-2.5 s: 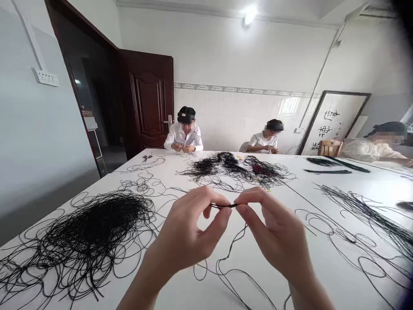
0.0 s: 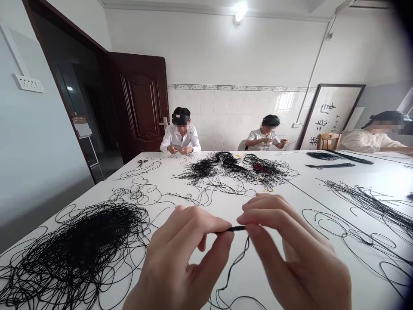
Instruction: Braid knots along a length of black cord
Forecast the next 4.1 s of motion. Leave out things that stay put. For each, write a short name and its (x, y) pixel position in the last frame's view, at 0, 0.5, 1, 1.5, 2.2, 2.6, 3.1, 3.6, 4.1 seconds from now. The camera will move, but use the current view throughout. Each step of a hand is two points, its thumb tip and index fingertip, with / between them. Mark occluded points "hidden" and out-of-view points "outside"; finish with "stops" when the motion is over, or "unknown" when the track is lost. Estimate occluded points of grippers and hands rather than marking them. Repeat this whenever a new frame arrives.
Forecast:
black cord with braided knots: (238, 228) (236, 224) (237, 226) (225, 205) (225, 218) (227, 221) (231, 224) (231, 223) (204, 280)
left hand: (219, 230)/(228, 238) (220, 227)/(224, 243) (218, 226)/(227, 243) (215, 217)/(220, 228) (216, 222)/(223, 230) (217, 226)/(224, 230) (215, 224)/(228, 229) (223, 226)/(228, 236) (205, 273)/(216, 309)
right hand: (253, 230)/(246, 232) (250, 227)/(247, 230) (247, 230)/(247, 227) (243, 227)/(256, 238) (234, 219)/(231, 226) (235, 220)/(233, 225) (242, 222)/(239, 232) (241, 220)/(236, 225) (209, 264)/(209, 276)

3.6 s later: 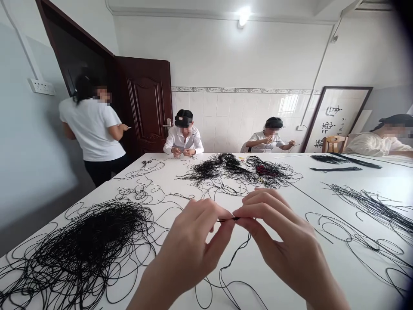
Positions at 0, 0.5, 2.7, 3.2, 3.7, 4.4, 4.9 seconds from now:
black cord with braided knots: (235, 219) (212, 265) (246, 116) (292, 129) hidden hidden hidden
left hand: (228, 221)/(232, 230) (214, 258)/(222, 291) outside outside unknown
right hand: (245, 217)/(240, 220) (217, 251)/(217, 263) unknown

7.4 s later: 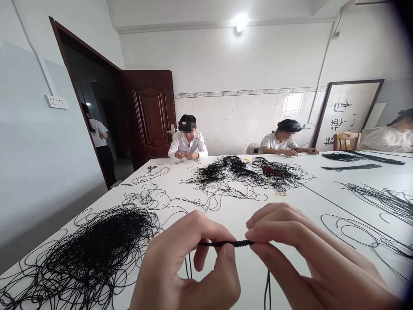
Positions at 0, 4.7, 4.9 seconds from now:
black cord with braided knots: (241, 244) (234, 249) (235, 248)
left hand: (218, 245)/(233, 263) (224, 254)/(241, 265) (226, 250)/(241, 262)

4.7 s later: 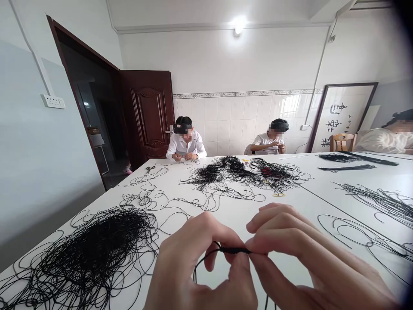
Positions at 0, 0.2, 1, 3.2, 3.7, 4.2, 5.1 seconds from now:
black cord with braided knots: (235, 250) (235, 249) (235, 230) (226, 120) (241, 123) outside (224, 225)
left hand: (225, 255)/(242, 265) (226, 250)/(242, 263) (234, 223)/(227, 253) outside outside unknown

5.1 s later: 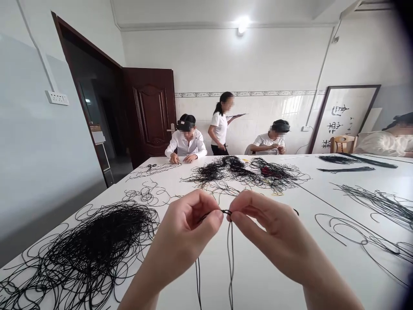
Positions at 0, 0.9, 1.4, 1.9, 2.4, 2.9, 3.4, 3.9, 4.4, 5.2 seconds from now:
black cord with braided knots: (225, 212) (230, 212) (223, 212) (226, 208) (223, 204) (219, 201) (229, 204) (238, 211) (237, 214) (230, 207)
left hand: (223, 212)/(217, 220) (229, 210)/(229, 223) (222, 207)/(218, 223) (226, 205)/(226, 218) (222, 203)/(222, 217) (214, 201)/(219, 206) (227, 200)/(230, 206) (241, 214)/(242, 219) (239, 215)/(238, 229) (228, 203)/(226, 215)
right hand: (231, 213)/(231, 223) (238, 212)/(235, 211) (262, 192)/(254, 194) (248, 226)/(231, 209) (241, 225)/(230, 202) (243, 208)/(233, 210) (259, 219)/(239, 220) (237, 216)/(240, 214) (245, 205)/(244, 215) (243, 215)/(243, 218)

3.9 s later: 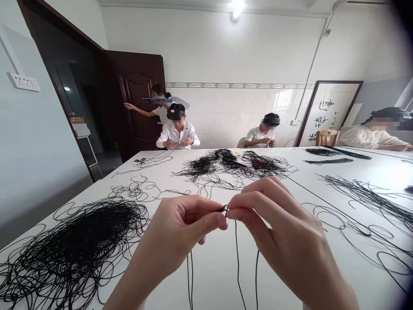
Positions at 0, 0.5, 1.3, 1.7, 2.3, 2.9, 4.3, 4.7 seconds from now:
black cord with braided knots: (225, 209) (224, 213) (216, 205) (222, 214) (220, 201) (213, 194) (190, 188) (208, 202)
left hand: (228, 213)/(230, 218) (226, 213)/(224, 229) (213, 201)/(211, 214) (221, 213)/(219, 227) (217, 201)/(218, 210) (210, 191)/(211, 203) (189, 180)/(188, 194) (202, 194)/(196, 212)
right hand: (222, 216)/(227, 212) (232, 203)/(231, 214) (230, 213)/(231, 217) (228, 207)/(222, 215) (224, 199)/(221, 210) (225, 203)/(223, 201) (251, 256)/(249, 253) (225, 209)/(224, 218)

